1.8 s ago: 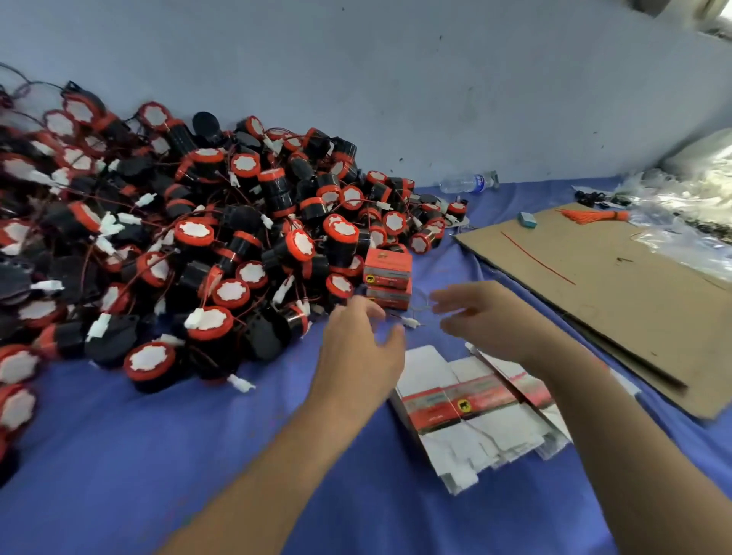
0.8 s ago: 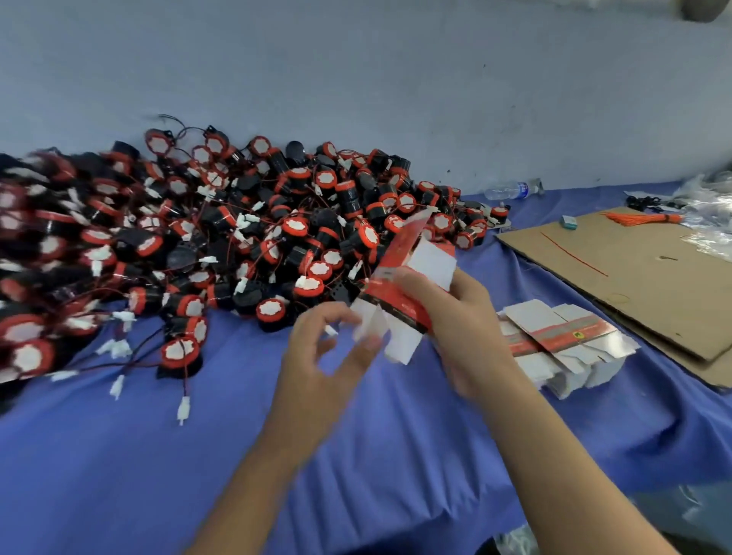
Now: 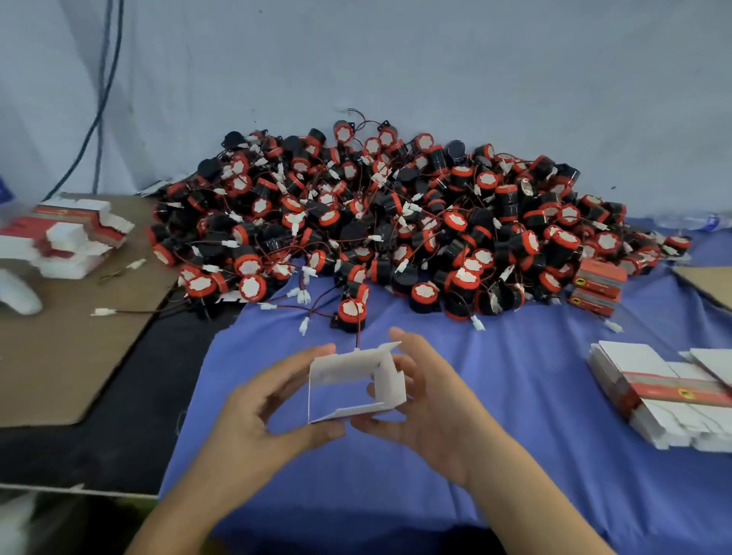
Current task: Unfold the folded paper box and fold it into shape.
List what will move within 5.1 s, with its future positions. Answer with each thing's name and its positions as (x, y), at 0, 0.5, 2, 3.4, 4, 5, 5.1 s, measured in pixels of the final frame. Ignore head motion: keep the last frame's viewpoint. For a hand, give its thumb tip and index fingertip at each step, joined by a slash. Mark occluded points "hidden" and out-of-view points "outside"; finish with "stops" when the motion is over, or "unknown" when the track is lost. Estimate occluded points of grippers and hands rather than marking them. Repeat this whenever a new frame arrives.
red and white paper box: (356, 383) (351, 405) (320, 411) (328, 408) (349, 416) (372, 410) (367, 413)
left hand: (342, 433)/(336, 353) (339, 437)/(339, 360) (304, 405)/(320, 385) (322, 413)/(319, 388) (325, 403)/(323, 385) (363, 441)/(348, 387) (358, 460)/(338, 384)
right hand: (383, 333)/(362, 363) (376, 396)/(351, 383) (359, 424)/(352, 382) (345, 424)/(354, 384) (343, 421)/(384, 365) (386, 438)/(389, 406) (382, 433)/(390, 401)

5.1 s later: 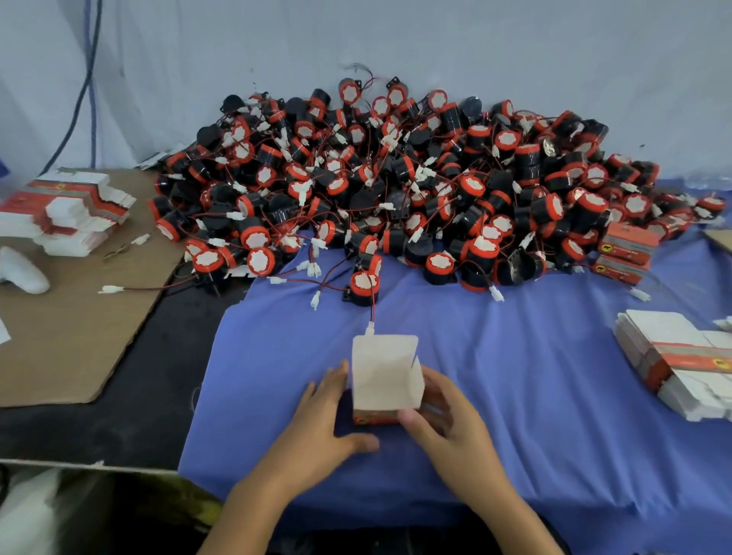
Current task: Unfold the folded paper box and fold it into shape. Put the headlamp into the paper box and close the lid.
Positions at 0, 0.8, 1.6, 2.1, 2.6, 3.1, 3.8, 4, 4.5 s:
red and black headlamp with wire: (363, 287) (378, 258) (403, 222) (373, 379) (391, 409) hidden hidden hidden hidden
left hand: (377, 433)/(354, 358) (357, 259)/(358, 257) (409, 244)/(393, 193) (368, 392)/(388, 350) (383, 400)/(406, 382) (374, 414)/(391, 401) (373, 412)/(352, 364) (376, 416)/(352, 364) (383, 421)/(359, 369)
right hand: (402, 407)/(410, 374) (371, 279)/(380, 252) (462, 219)/(456, 210) (417, 322)/(421, 333) (405, 362)/(411, 381) (385, 375)/(381, 380) (353, 380)/(360, 393) (362, 381)/(360, 395) (361, 390)/(359, 403)

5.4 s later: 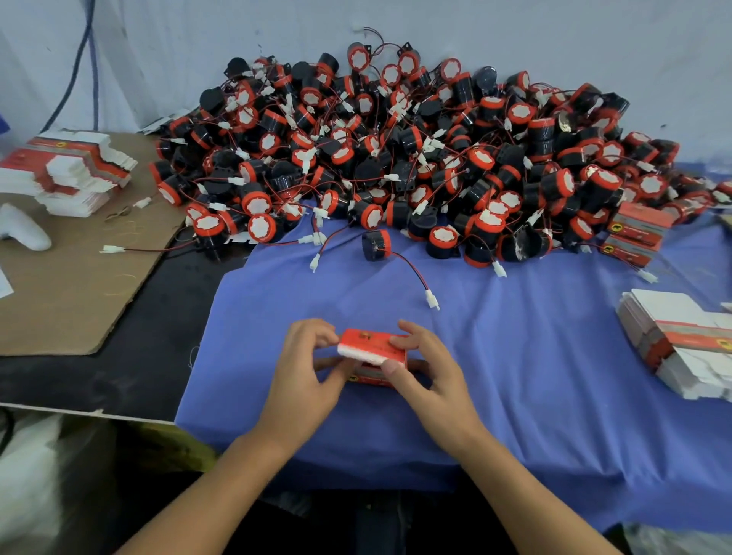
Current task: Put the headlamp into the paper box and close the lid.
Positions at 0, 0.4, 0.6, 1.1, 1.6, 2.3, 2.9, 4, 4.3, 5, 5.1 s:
red and white paper box: (372, 355) (367, 354) (365, 358) (363, 362) (365, 357) (364, 365) (358, 359) (362, 366) stops
left hand: (347, 357)/(340, 335) (353, 374)/(353, 329) (351, 373)/(352, 340) (344, 358)/(353, 332) (346, 362)/(357, 332) (351, 369)/(359, 328) (330, 345)/(348, 328) (346, 382)/(350, 347) (342, 370)/(360, 346) (334, 380)/(352, 352) (344, 368)/(353, 352)
right hand: (387, 361)/(390, 343) (382, 366)/(383, 329) (384, 366)/(377, 332) (384, 364)/(379, 330) (371, 372)/(375, 332) (370, 370)/(373, 337) (369, 370)/(384, 328) (376, 373)/(374, 338) (381, 369)/(372, 336) (391, 387)/(377, 340) (386, 375)/(379, 334)

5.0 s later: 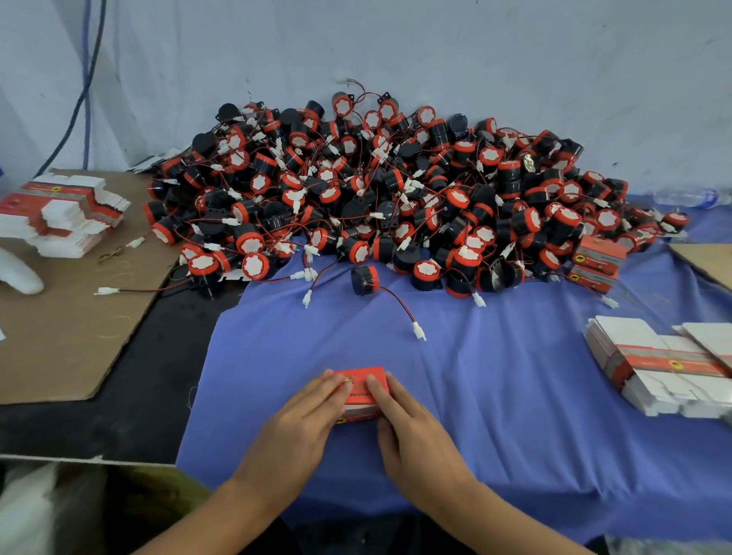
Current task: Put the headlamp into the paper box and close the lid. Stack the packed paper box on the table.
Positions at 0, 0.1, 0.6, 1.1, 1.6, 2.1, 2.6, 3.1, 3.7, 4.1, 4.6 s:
red and white paper box: (360, 395) (360, 394) (356, 392) (360, 391) (410, 357) (598, 230) (617, 233) stops
red and white paper box: (654, 362) (654, 362) (654, 362) (654, 362) (654, 362) (654, 362) (654, 362) (639, 350) (629, 293) (455, 262) (343, 289)
left hand: (331, 414)/(347, 386) (340, 403)/(348, 386) (315, 410)/(334, 408) (327, 423)/(341, 398) (389, 369)/(388, 351) (580, 246)/(588, 223) (611, 240)/(611, 209) (644, 362)/(605, 332) (612, 305)/(625, 303) (472, 298)/(481, 276) (368, 315)/(352, 286)
right hand: (385, 418)/(370, 373) (380, 407)/(372, 368) (383, 427)/(363, 386) (386, 441)/(364, 394) (426, 401)/(426, 351) (595, 254)/(620, 222) (624, 263)/(651, 219) (655, 363)/(643, 344) (624, 311)/(635, 274) (430, 276)/(436, 260) (327, 292)/(336, 271)

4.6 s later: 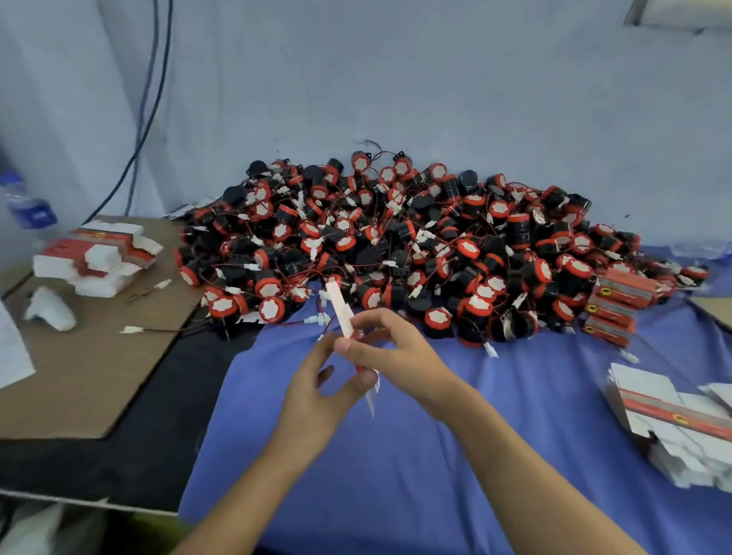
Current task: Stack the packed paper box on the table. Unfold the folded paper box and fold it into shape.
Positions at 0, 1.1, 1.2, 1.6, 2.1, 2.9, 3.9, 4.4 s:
red and white paper box: (352, 338) (372, 356) (373, 357) (376, 368) (365, 382) (381, 387) (376, 399) (361, 400)
left hand: (375, 365)/(361, 334) (355, 364)/(351, 326) (377, 402)/(354, 316) (382, 403)/(370, 331) (376, 420)/(374, 341) (394, 409)/(385, 381) (350, 380)/(381, 366) (361, 384)/(363, 356)
right hand: (336, 340)/(347, 320) (397, 337)/(406, 310) (406, 332)/(408, 314) (411, 332)/(379, 355) (398, 385)/(373, 356) (409, 367)/(385, 361) (384, 397)/(386, 375) (390, 383)/(380, 362)

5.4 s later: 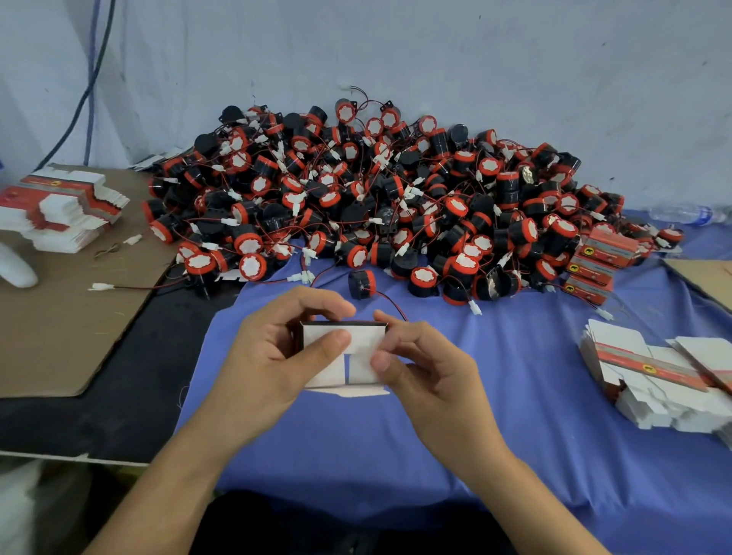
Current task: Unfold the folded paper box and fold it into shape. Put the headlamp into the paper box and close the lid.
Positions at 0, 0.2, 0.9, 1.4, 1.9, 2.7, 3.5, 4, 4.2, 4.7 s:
red and white paper box: (342, 356) (340, 350) (364, 350) (378, 348) (383, 369) (366, 375) stops
red and black headlamp with wire: (363, 284) (363, 284) (363, 284) (363, 284) (363, 284) (363, 284) (366, 278) (365, 264) (366, 326) (362, 395)
left hand: (346, 334)/(351, 311) (345, 326)/(344, 307) (361, 328)/(389, 316) (346, 338)/(358, 299) (355, 356)/(341, 306) (348, 407)/(343, 377) (358, 276)/(354, 274) (364, 293)/(364, 247) (363, 362)/(361, 314) (355, 395)/(361, 376)
right hand: (376, 347)/(377, 355) (369, 377)/(360, 342) (365, 348)/(386, 308) (379, 359)/(435, 311) (365, 371)/(443, 301) (380, 395)/(385, 373) (385, 291)/(385, 288) (427, 242)/(466, 228) (421, 280)/(415, 289) (379, 356)/(402, 376)

